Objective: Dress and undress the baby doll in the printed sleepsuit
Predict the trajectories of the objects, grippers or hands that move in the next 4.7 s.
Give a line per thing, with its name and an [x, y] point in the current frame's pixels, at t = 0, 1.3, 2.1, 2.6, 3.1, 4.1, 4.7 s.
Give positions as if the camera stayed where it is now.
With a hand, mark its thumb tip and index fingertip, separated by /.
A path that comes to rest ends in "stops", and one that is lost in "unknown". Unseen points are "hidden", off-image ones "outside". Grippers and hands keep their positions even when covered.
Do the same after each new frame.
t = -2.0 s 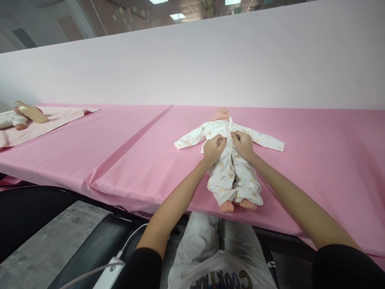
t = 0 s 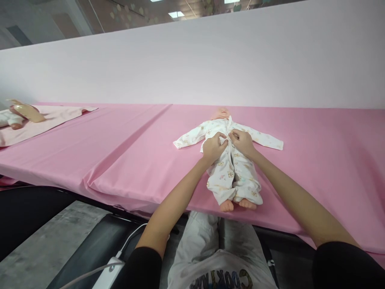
white printed sleepsuit pants: [234, 179] [234, 179] [234, 179] [234, 179] [233, 171] stops
left hand: [226, 141]/[226, 139] [227, 141]/[224, 136] [183, 134]/[179, 129] [218, 136]/[214, 130] [218, 137]/[210, 130] [215, 137]/[213, 138] [215, 137]/[214, 137]
right hand: [230, 135]/[234, 140] [231, 137]/[233, 140] [281, 138]/[281, 136] [229, 133]/[232, 127] [232, 132]/[235, 131] [232, 133]/[243, 141] [232, 132]/[243, 141]

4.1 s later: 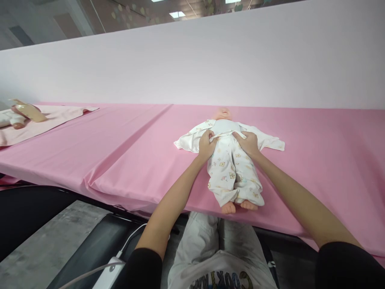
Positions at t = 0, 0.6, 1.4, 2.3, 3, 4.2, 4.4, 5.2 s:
white printed sleepsuit pants: [233, 171] [235, 171] [235, 172] [236, 172] [236, 172] [237, 183] [236, 185] [239, 194]
left hand: [216, 138]/[214, 138] [217, 137]/[215, 137] [216, 137]/[212, 145] [217, 136]/[210, 142] [215, 136]/[211, 141] [231, 201]/[220, 167] [230, 220]/[220, 164] [238, 216]/[224, 196]
right hand: [234, 133]/[244, 142] [233, 132]/[244, 141] [241, 142]/[245, 149] [242, 140]/[245, 147] [242, 139]/[244, 146] [249, 201]/[247, 160] [245, 211]/[249, 164] [242, 203]/[247, 184]

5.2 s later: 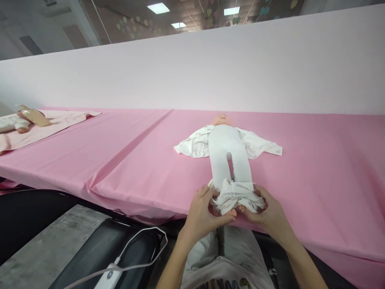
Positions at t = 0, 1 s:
white printed sleepsuit pants: [236, 197] [239, 210]
left hand: [236, 219]/[222, 200] [225, 207]/[225, 214]
right hand: [240, 207]/[245, 187] [245, 209]/[249, 205]

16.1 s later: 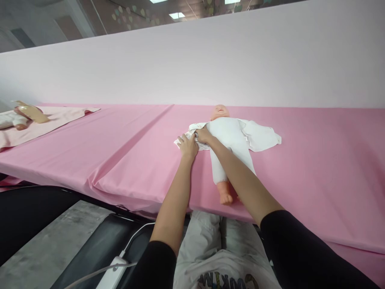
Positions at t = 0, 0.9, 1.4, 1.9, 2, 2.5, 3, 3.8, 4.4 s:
left hand: [194, 142]/[194, 136] [190, 141]/[189, 135] [187, 144]/[189, 141] [190, 141]/[192, 138] [189, 142]/[191, 139] [180, 140]/[185, 137] [196, 138]/[198, 136] [228, 138]/[225, 135] [225, 141]/[221, 132]
right hand: [197, 135]/[195, 136] [204, 128]/[201, 123] [203, 131]/[198, 127] [203, 128]/[198, 124] [203, 128]/[198, 124] [201, 127]/[197, 122] [198, 135]/[195, 125] [238, 123]/[235, 123] [247, 129]/[244, 131]

